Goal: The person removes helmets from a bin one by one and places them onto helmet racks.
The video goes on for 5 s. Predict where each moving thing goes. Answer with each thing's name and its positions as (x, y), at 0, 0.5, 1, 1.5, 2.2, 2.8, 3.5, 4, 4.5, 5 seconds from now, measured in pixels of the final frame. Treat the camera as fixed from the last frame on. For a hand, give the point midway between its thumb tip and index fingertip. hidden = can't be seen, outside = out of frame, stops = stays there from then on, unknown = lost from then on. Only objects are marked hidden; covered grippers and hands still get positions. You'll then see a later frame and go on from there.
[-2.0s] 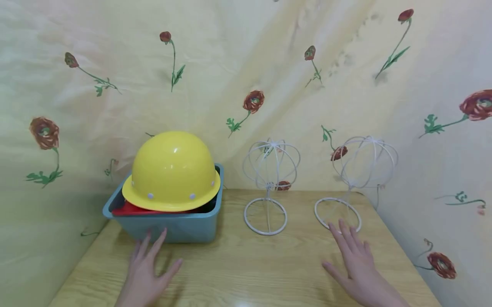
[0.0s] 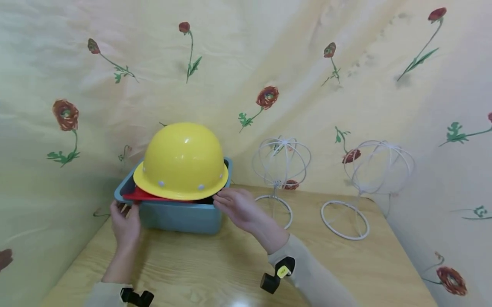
yellow hard hat: (183, 162) (179, 158) (178, 157) (178, 156) (174, 158) (174, 159) (180, 146) (196, 126) (222, 110) (253, 101)
right hand: (227, 191) (218, 178) (215, 176) (217, 173) (215, 169) (217, 169) (214, 166) (225, 158) (245, 152) (270, 145)

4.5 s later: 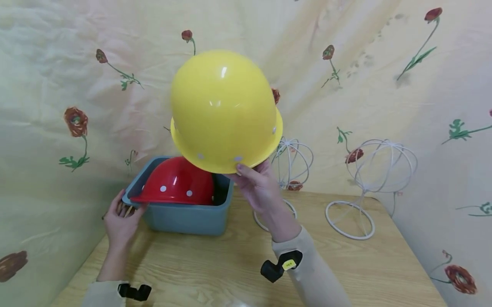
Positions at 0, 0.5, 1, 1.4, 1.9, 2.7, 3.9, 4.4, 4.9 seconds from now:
yellow hard hat: (224, 113) (254, 104) (272, 100) (289, 105) (292, 114) (295, 124) (288, 145) (288, 148) (287, 150)
right hand: (247, 152) (271, 145) (286, 143) (298, 143) (300, 147) (296, 156) (290, 169) (289, 172) (289, 175)

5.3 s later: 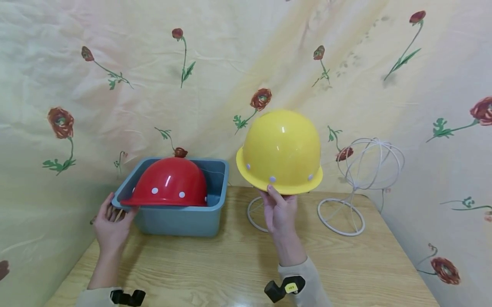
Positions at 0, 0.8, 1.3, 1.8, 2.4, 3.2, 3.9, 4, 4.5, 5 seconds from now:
right hand: (282, 176) (281, 180) (280, 181) (279, 184) (324, 192) (322, 182) (329, 183) (335, 181) (339, 160) (303, 154)

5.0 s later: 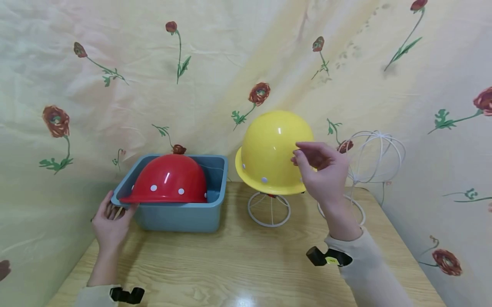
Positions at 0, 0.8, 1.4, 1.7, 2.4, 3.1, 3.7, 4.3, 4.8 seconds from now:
red hard hat: (168, 180) (168, 180) (168, 180) (168, 180) (168, 174) (168, 173) (160, 174) (163, 172) (164, 173)
right hand: (304, 149) (218, 172) (191, 192) (188, 195) (198, 180) (206, 173) (187, 178) (157, 174) (159, 166)

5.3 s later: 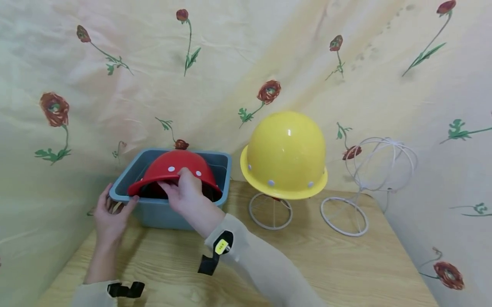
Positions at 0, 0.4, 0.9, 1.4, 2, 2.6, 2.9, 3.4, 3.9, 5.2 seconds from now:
red hard hat: (176, 171) (173, 168) (167, 163) (166, 158) (169, 151) (179, 139) (183, 132) (197, 117) (212, 104) (267, 76)
right hand: (185, 167) (185, 169) (187, 166) (193, 161) (197, 156) (209, 150) (214, 145) (229, 133) (244, 122) (306, 105)

